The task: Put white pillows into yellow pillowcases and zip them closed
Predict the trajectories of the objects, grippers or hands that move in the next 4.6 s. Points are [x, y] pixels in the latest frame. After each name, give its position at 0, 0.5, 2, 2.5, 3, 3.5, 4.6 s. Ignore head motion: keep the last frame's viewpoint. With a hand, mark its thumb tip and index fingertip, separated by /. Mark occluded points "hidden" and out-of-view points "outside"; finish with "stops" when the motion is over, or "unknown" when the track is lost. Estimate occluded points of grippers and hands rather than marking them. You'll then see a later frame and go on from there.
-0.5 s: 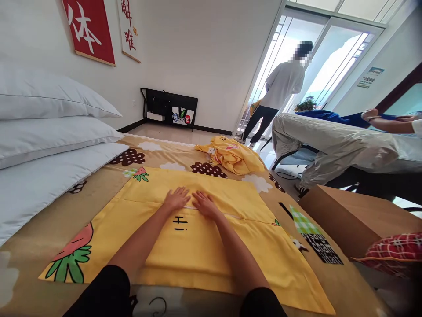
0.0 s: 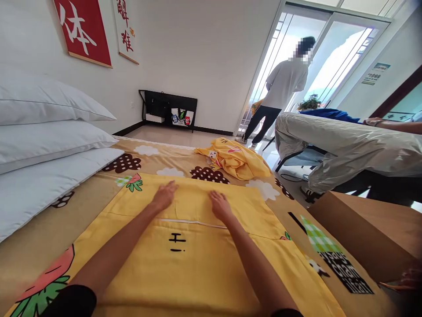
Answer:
yellow pillowcase with carrot print: [188, 242] [188, 233] [190, 227] [193, 236] [195, 230] [199, 225] [179, 225]
left hand: [163, 194]/[168, 185] [142, 184]/[141, 179] [167, 206]/[171, 197] [190, 216]/[196, 208] [195, 213]/[194, 211] [199, 201]/[196, 201] [174, 239]/[178, 228]
right hand: [222, 203]/[219, 196] [244, 198]/[245, 193] [214, 213]/[214, 202] [196, 236]/[193, 229] [194, 239]/[190, 240] unknown

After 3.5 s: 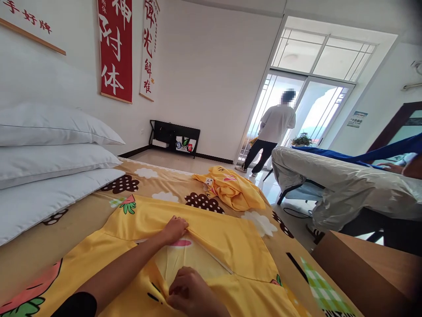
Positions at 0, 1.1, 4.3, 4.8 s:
yellow pillowcase with carrot print: [188, 260] [164, 257] outside outside
white pillow: [53, 127] [53, 127] [226, 264] [226, 269]
left hand: [190, 230]/[187, 230] [156, 271]/[162, 259] unknown

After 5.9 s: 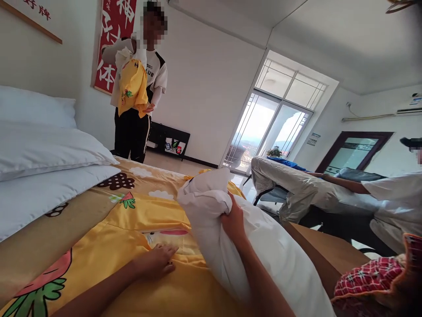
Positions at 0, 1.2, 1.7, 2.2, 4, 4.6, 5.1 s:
yellow pillowcase with carrot print: [145, 255] hidden [130, 249] [125, 250] [138, 242] [141, 245] [153, 260]
white pillow: [254, 251] [250, 251] [232, 236] [227, 237] [242, 245] [249, 255] [254, 261]
right hand: [225, 214]/[222, 191] [192, 225]/[186, 218] [184, 234]/[179, 230] [175, 228]/[170, 222] [161, 263]/[157, 254] [205, 265]/[190, 256] [186, 267]/[182, 271]

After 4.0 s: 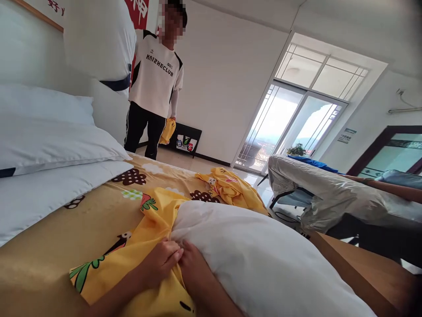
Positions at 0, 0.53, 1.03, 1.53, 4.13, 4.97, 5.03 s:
yellow pillowcase with carrot print: [145, 247] [147, 249] [156, 268] [141, 250] [151, 262] [163, 257] [163, 245]
white pillow: [264, 260] [272, 272] [278, 279] [257, 262] [257, 274] [267, 268] [268, 260]
left hand: [183, 248]/[178, 264] [196, 316]/[182, 309] [191, 256]/[176, 250] [186, 252]/[179, 262] [210, 208]/[213, 206] [198, 198]/[202, 196] [201, 192]/[206, 191]
right hand: [170, 269]/[166, 258] [218, 277]/[201, 264] [197, 276]/[193, 280] [198, 299]/[187, 293] [208, 217]/[206, 219] [207, 245]/[192, 231] [197, 235]/[185, 224]

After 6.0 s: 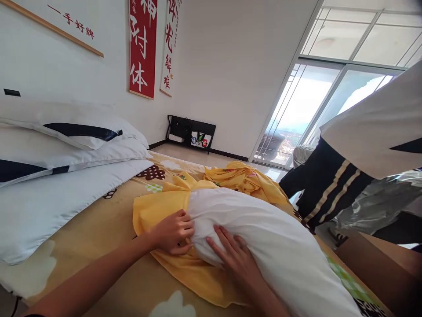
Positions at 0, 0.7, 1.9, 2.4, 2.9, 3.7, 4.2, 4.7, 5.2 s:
yellow pillowcase with carrot print: [168, 216] [172, 216] [163, 219] [164, 219] [157, 209] [170, 218] [156, 221] [164, 197] [165, 198]
white pillow: [264, 242] [265, 216] hidden hidden [240, 235] [252, 234] [231, 240] [223, 238] [228, 244]
left hand: [190, 244]/[185, 240] [222, 251]/[213, 246] [180, 261]/[184, 256] [210, 275]/[212, 278] [175, 238]/[172, 239] [219, 248]/[207, 258] [175, 263]/[158, 277] [195, 184]/[202, 179] [219, 200]/[223, 198]
right hand: [228, 253]/[206, 240] [207, 216]/[199, 214] unknown

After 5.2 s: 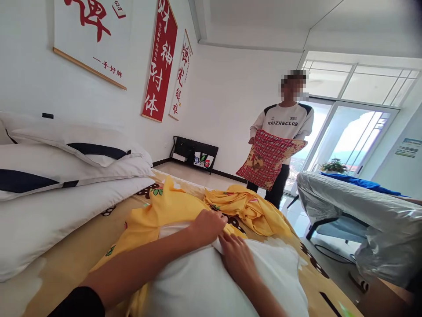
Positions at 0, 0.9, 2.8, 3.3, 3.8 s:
yellow pillowcase with carrot print: [162, 220] [157, 226] [212, 230] [219, 224] [216, 233]
white pillow: [224, 280] [224, 280] [274, 257] [269, 261] [277, 262]
left hand: [216, 226]/[220, 224] [217, 240]/[218, 239] [166, 213]/[167, 205] [157, 179]/[151, 194] unknown
right hand: [229, 251]/[217, 242] [233, 255]/[219, 243] [236, 188]/[245, 201] [249, 193]/[257, 206] [250, 204]/[256, 215]

